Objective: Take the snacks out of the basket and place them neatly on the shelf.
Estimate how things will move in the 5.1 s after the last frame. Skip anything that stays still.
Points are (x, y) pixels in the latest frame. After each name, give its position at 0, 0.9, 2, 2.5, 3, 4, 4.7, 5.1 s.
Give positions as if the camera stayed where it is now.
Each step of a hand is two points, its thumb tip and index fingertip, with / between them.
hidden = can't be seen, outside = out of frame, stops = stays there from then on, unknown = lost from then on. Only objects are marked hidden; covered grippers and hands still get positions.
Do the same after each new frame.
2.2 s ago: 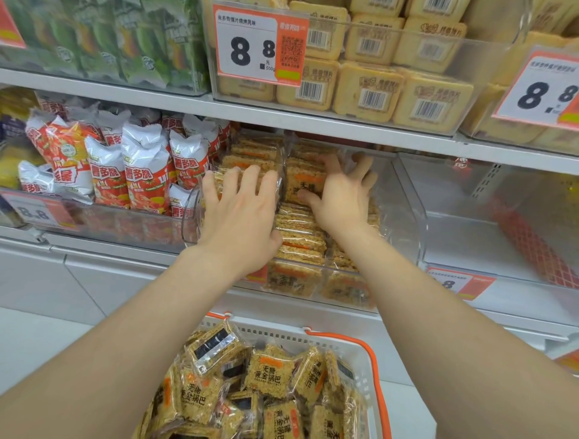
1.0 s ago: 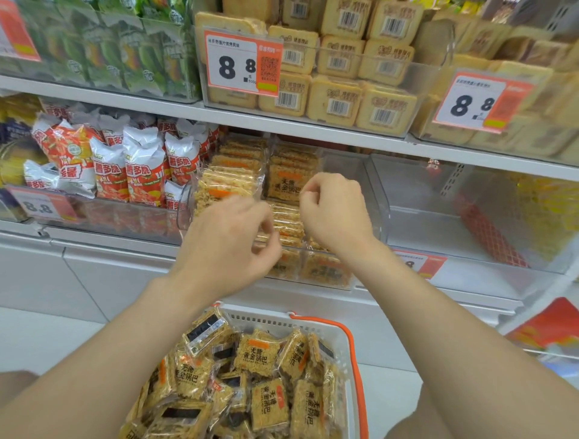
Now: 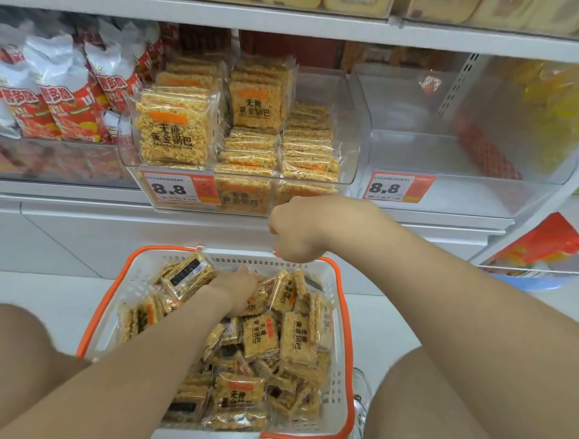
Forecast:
rice cracker packet with orange label: (254, 297) (249, 187) (244, 105) (243, 100) (209, 87) stops
rice cracker packet with orange label: (187, 275) (187, 275) (187, 275) (187, 275) (200, 262) (238, 224) (235, 162) (274, 113)
left hand: (236, 299)/(247, 292) (231, 170)/(239, 150) (229, 161)/(201, 106) (201, 147)/(184, 128) (208, 253)/(198, 253) (232, 200)/(249, 213) (212, 146)/(214, 141) (220, 174)/(223, 170)
right hand: (286, 238)/(292, 248) (281, 185)/(264, 178) (263, 100)/(263, 84) (280, 112)/(273, 77) (212, 219)/(216, 227) (231, 165)/(210, 178) (234, 150)/(231, 129) (283, 104)/(287, 85)

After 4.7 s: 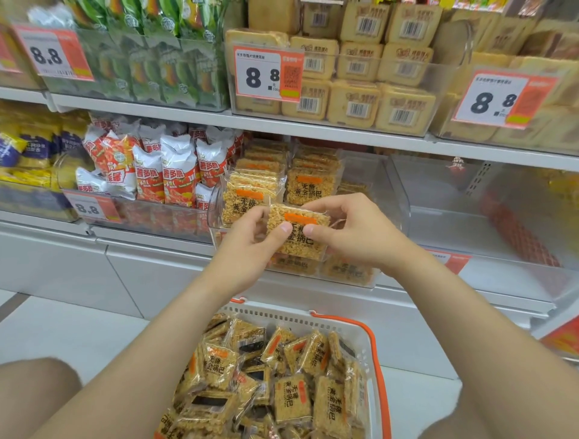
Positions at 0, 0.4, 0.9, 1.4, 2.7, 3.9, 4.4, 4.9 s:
rice cracker packet with orange label: (298, 232) (328, 193) (303, 195) (303, 198) (305, 194) (305, 194) hidden hidden
rice cracker packet with orange label: hidden hidden hidden hidden (218, 328) (302, 236) (314, 195) (303, 199)
left hand: (285, 221)/(285, 215) (283, 240)/(285, 236) (285, 239)/(291, 236) (286, 239)/(291, 236) (204, 356)/(223, 340) (291, 250)/(295, 207) (280, 216)/(269, 172) (276, 208)/(260, 176)
right hand: (302, 225)/(299, 208) (337, 189)/(341, 175) (311, 188)/(318, 175) (318, 203)/(314, 174) (249, 307)/(253, 312) (323, 220)/(313, 208) (342, 191)/(336, 174) (323, 197)/(317, 184)

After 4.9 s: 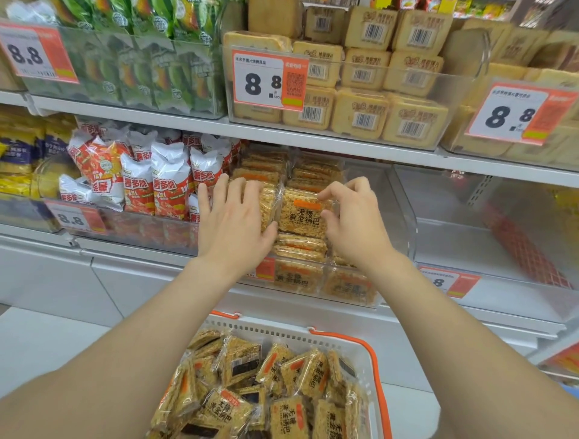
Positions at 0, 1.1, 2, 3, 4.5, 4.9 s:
rice cracker packet with orange label: hidden hidden (275, 366) (329, 212) (304, 219) (304, 219)
left hand: (275, 223)/(259, 188) outside/(228, 424) (277, 335)/(284, 332) (268, 253)/(281, 248) (291, 295)/(289, 293) (310, 430)/(308, 418)
right hand: (326, 211)/(319, 198) (294, 392)/(297, 405) (302, 333)/(288, 315) (346, 203)/(356, 191) (314, 242)/(316, 242) (347, 364)/(349, 376)

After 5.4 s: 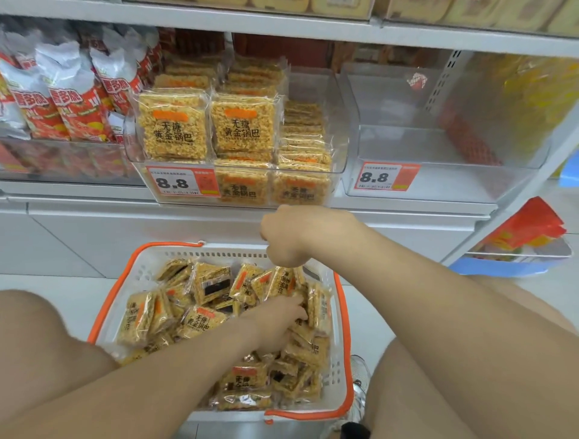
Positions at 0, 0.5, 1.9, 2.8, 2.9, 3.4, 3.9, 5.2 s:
rice cracker packet with orange label: (299, 317) (275, 262) (247, 123) (239, 137) stops
rice cracker packet with orange label: (319, 306) (319, 306) (319, 306) (319, 306) (319, 306) (317, 308) (319, 296) (328, 77)
left hand: (281, 329)/(303, 315) (263, 229)/(267, 243) (180, 149)/(190, 133) (235, 195)/(240, 187) (252, 223)/(254, 222) (306, 331)/(329, 303) (316, 299)/(322, 300) (286, 126)/(268, 83)
right hand: (281, 238)/(286, 251) (295, 219)/(296, 228) (273, 117)/(272, 95) (264, 148)/(251, 151) (276, 187)/(276, 201) (318, 211)/(311, 213) (337, 209)/(329, 216) (344, 68)/(356, 74)

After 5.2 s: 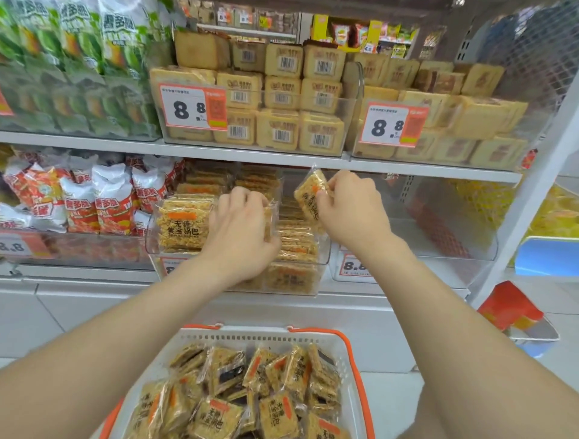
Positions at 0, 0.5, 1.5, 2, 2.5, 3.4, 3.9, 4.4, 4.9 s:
rice cracker packet with orange label: (312, 193) (298, 183) stops
rice cracker packet with orange label: hidden hidden hidden hidden (309, 350) (274, 343) (254, 339) (264, 247) (270, 218)
left hand: (279, 231)/(266, 199) (276, 235)/(258, 213) (274, 234)/(258, 212) (275, 234)/(258, 211) (274, 241)/(258, 240) (276, 346)/(261, 340) (240, 348)/(248, 308) (272, 257)/(265, 244) (271, 245)/(257, 228)
right hand: (323, 190)/(332, 193) (311, 202)/(311, 184) (293, 175)/(293, 167) (305, 213)/(299, 197) (288, 231)/(296, 237) (318, 371)/(320, 374) (273, 331)/(272, 314) (284, 242)/(272, 228) (291, 215)/(282, 201)

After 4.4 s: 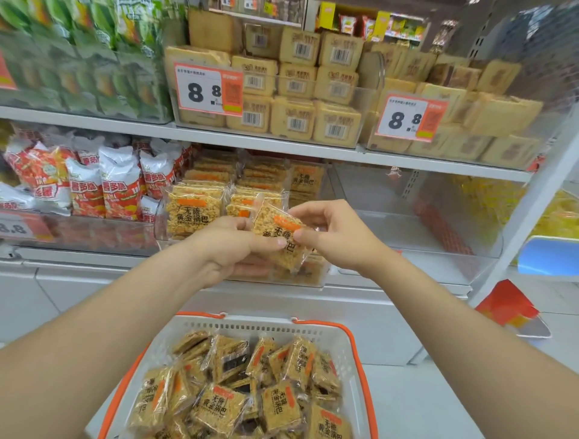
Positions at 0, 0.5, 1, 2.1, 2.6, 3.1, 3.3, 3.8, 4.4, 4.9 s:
rice cracker packet with orange label: (281, 235) (288, 206) (304, 186) hidden (300, 180) (297, 179) (299, 179) (307, 184) stops
left hand: (286, 247)/(277, 234) (283, 235)/(270, 217) (243, 249)/(251, 253) (286, 232)/(268, 193) (284, 234)/(268, 194) (285, 233)/(269, 193) (285, 233)/(269, 193) (288, 231)/(278, 216) (274, 339)/(258, 333) (274, 323)/(263, 320)
right hand: (297, 232)/(285, 217) (305, 205)/(296, 190) (320, 204)/(318, 191) (311, 185)/(313, 172) (316, 186)/(321, 165) (316, 177)/(318, 160) (314, 199)/(310, 175) (315, 216)/(313, 221) (320, 356)/(303, 346) (302, 372)/(287, 362)

